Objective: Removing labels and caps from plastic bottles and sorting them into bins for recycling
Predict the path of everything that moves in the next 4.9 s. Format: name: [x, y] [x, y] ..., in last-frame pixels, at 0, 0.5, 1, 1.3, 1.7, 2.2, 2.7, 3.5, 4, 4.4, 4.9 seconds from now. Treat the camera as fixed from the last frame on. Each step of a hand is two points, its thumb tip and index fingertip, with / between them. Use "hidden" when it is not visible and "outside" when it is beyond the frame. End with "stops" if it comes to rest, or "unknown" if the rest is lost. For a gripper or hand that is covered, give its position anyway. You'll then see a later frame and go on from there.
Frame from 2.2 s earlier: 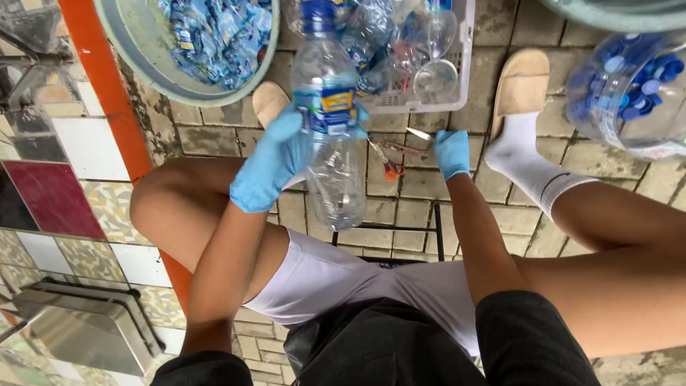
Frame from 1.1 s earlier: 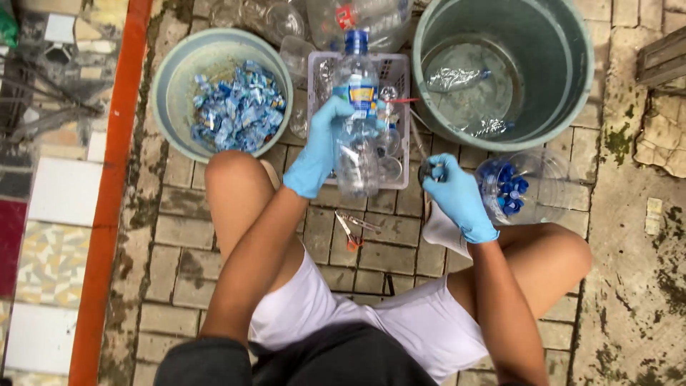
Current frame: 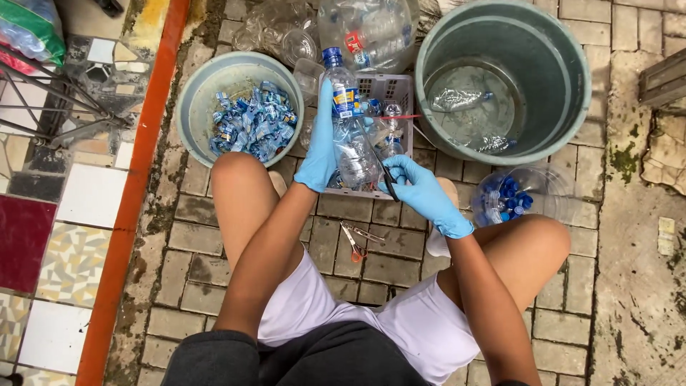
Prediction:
blue and yellow bottle label: [345, 103] [353, 107] [356, 109] [358, 111] stops
blue bottle cap: [331, 55] [344, 57] [349, 59] [352, 60] [349, 56] [352, 56] [350, 55] [348, 55] [350, 59] stops
left hand: [346, 77]/[350, 85] [324, 89]/[371, 102] [333, 88]/[374, 96] [337, 88]/[378, 98] [337, 87]/[376, 101] [340, 86]/[376, 97] [339, 88]/[372, 92] [344, 90]/[358, 82] [339, 90]/[376, 98] [349, 94]/[366, 91] [348, 90]/[366, 91]
right hand: [378, 186]/[382, 168] [382, 186]/[384, 167] [378, 185]/[381, 164] [378, 185]/[383, 164] [378, 188]/[387, 174] [378, 189]/[387, 188] [377, 187]/[390, 190] stops

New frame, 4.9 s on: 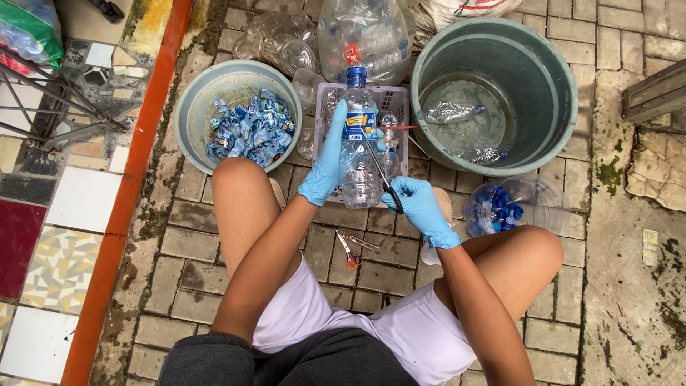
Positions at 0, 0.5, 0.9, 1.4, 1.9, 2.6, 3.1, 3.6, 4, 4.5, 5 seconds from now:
clear plastic water bottle: [359, 139] [359, 140] [359, 139] [359, 139] [361, 141] [362, 141] [362, 142] [369, 151] [370, 149] [337, 145] [308, 162]
black-handled scissors: [384, 179] [386, 178] [387, 177] [386, 177] [386, 177] [387, 176] [386, 176] [387, 175] [387, 173] [409, 164] [395, 192]
blue and yellow bottle label: [360, 125] [361, 127] [362, 129] [363, 129] [364, 131] [366, 131] [366, 132] [373, 142] [375, 140] [336, 130] [301, 135]
blue bottle cap: [356, 74] [356, 74] [359, 74] [360, 74] [361, 76] [362, 76] [364, 78] [376, 88] [376, 86] [320, 92] [337, 91]
left hand: [351, 103]/[367, 104] [344, 102]/[355, 101] [355, 110]/[360, 96] [355, 111]/[361, 96] [355, 113]/[359, 100] [356, 114]/[358, 102] [358, 116]/[360, 103] [367, 124]/[369, 109] [370, 123]/[370, 109] [320, 112]/[317, 102] [267, 153]/[275, 146]
right hand: [377, 195]/[389, 202] [380, 193]/[391, 201] [382, 194]/[394, 201] [382, 190]/[394, 198] [382, 192]/[393, 199] [382, 190]/[393, 198] [381, 191]/[393, 200] [382, 191]/[392, 198] [383, 187]/[392, 196] [399, 174]/[401, 186] [411, 230]/[408, 230]

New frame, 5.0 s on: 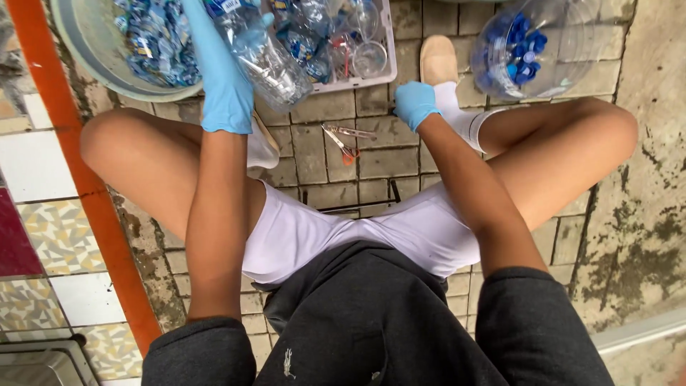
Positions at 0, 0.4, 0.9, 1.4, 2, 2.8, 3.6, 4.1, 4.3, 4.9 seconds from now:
clear plastic water bottle: [255, 45] [274, 64] [304, 12] [322, 22] [353, 23] [352, 12] [360, 10] [351, 9] [349, 8] [352, 14]
black-handled scissors: [373, 64] [369, 87] [365, 105] [384, 107] stops
blue and yellow bottle label: [230, 6] outside outside outside [354, 1] outside outside outside outside [361, 10]
left hand: [195, 49]/[203, 34] [218, 72]/[228, 60] outside outside [369, 22]/outside [371, 27]/outside [379, 33]/outside [375, 38]/outside [374, 37]/outside [372, 54]/outside
right hand: [405, 104]/[402, 104] [395, 105]/[394, 108] [368, 103]/[374, 104] [373, 32]/[379, 41] [374, 13]/[377, 40] outside/[376, 24] outside/[382, 20] [372, 14]/[365, 17] [377, 5]/[370, 15] [377, 10]/[365, 14]

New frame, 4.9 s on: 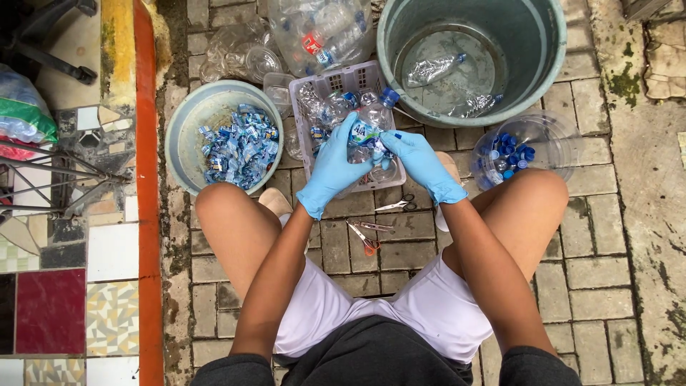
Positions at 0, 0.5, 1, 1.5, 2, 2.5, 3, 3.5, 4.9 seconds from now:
clear plastic water bottle: [362, 139] [365, 166] [363, 181] [360, 172] [369, 151] [362, 143] [357, 148] [349, 143] [217, 144]
blue and yellow bottle label: [368, 137] [378, 139] [384, 141] [386, 137] [393, 141] [392, 141] [392, 135] [384, 129] [235, 155]
blue bottle cap: [390, 96] [403, 134] [415, 170] [408, 133] [402, 94] [382, 80] [378, 85] [365, 79] [190, 93]
left hand: [376, 162]/[356, 110] [373, 187]/[369, 144] [367, 206]/[369, 157] [361, 178]/[371, 150] [356, 139]/[384, 152] [346, 131]/[379, 140] [342, 142]/[366, 140] [339, 136]/[353, 131] [215, 142]/[217, 132]
right hand: [378, 137]/[371, 139] [384, 130]/[379, 125] [387, 133]/[381, 130] [393, 141]/[391, 136] [406, 122]/[402, 119] [409, 117]/[402, 139] [410, 115]/[400, 126] [389, 114]/[388, 112] [230, 146]/[229, 144]

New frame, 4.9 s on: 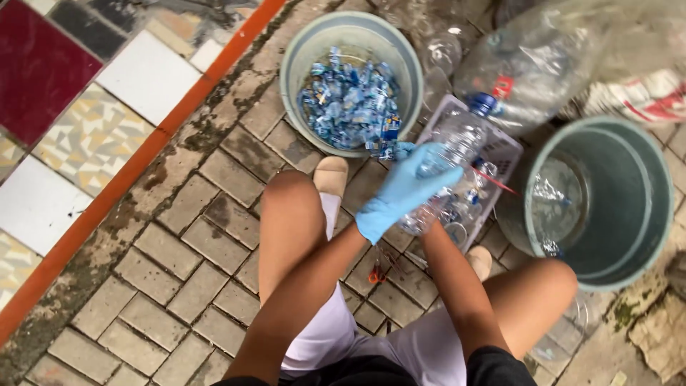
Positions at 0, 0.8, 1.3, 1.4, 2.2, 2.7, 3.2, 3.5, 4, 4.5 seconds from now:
clear plastic water bottle: [447, 163] [444, 160] [505, 225] [522, 242] [572, 305] [565, 301] [569, 305] [568, 301] [567, 292] [564, 287]
blue bottle cap: [483, 103] [479, 99] [565, 205] [575, 226] [606, 286] [612, 286] [619, 284] [670, 334] [665, 378] hidden
left hand: [462, 170]/[448, 146] [455, 172]/[443, 141] [523, 257]/[519, 209] [531, 270]/[532, 221] [565, 321]/[595, 287] [564, 326]/[580, 283] [565, 329]/[581, 291] [569, 320]/[580, 288] [565, 309]/[570, 281] [559, 303]/[570, 278]
right hand: [390, 127]/[390, 124] [401, 113]/[400, 117] [585, 189]/[569, 196] [610, 222]/[582, 229] [604, 285]/[591, 303] [610, 284]/[602, 308] [617, 285]/[600, 300] outside/[649, 346] [674, 382]/[651, 378] outside/[657, 381]

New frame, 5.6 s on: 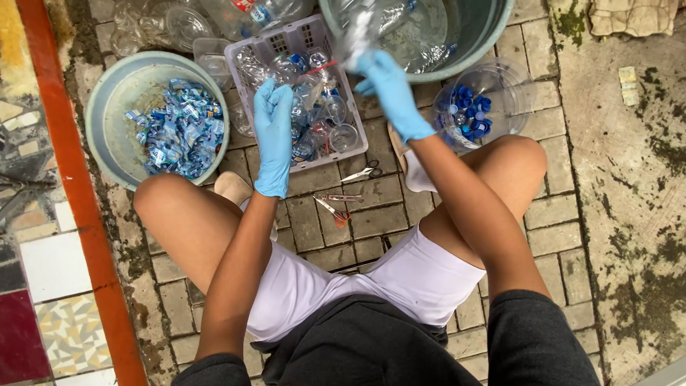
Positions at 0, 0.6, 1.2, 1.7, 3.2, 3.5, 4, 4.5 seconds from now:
capless clear bottle with blue label: hidden hidden hidden [297, 148] [279, 114] [277, 114] [247, 126] [246, 130]
left hand: [287, 94]/[273, 78] [259, 107]/[271, 93] [254, 102]/[269, 93] [252, 106]/[262, 97] [246, 90]/[273, 76] [248, 94]/[255, 82] [227, 113]/[253, 101] [229, 118]/[254, 111]
right hand: [358, 58]/[355, 67] [347, 73]/[347, 71] [326, 146]/[319, 141] [312, 133]/[308, 128] [301, 135]/[292, 137] [322, 146]/[320, 159] [382, 173]/[377, 171] [377, 165]/[372, 166]

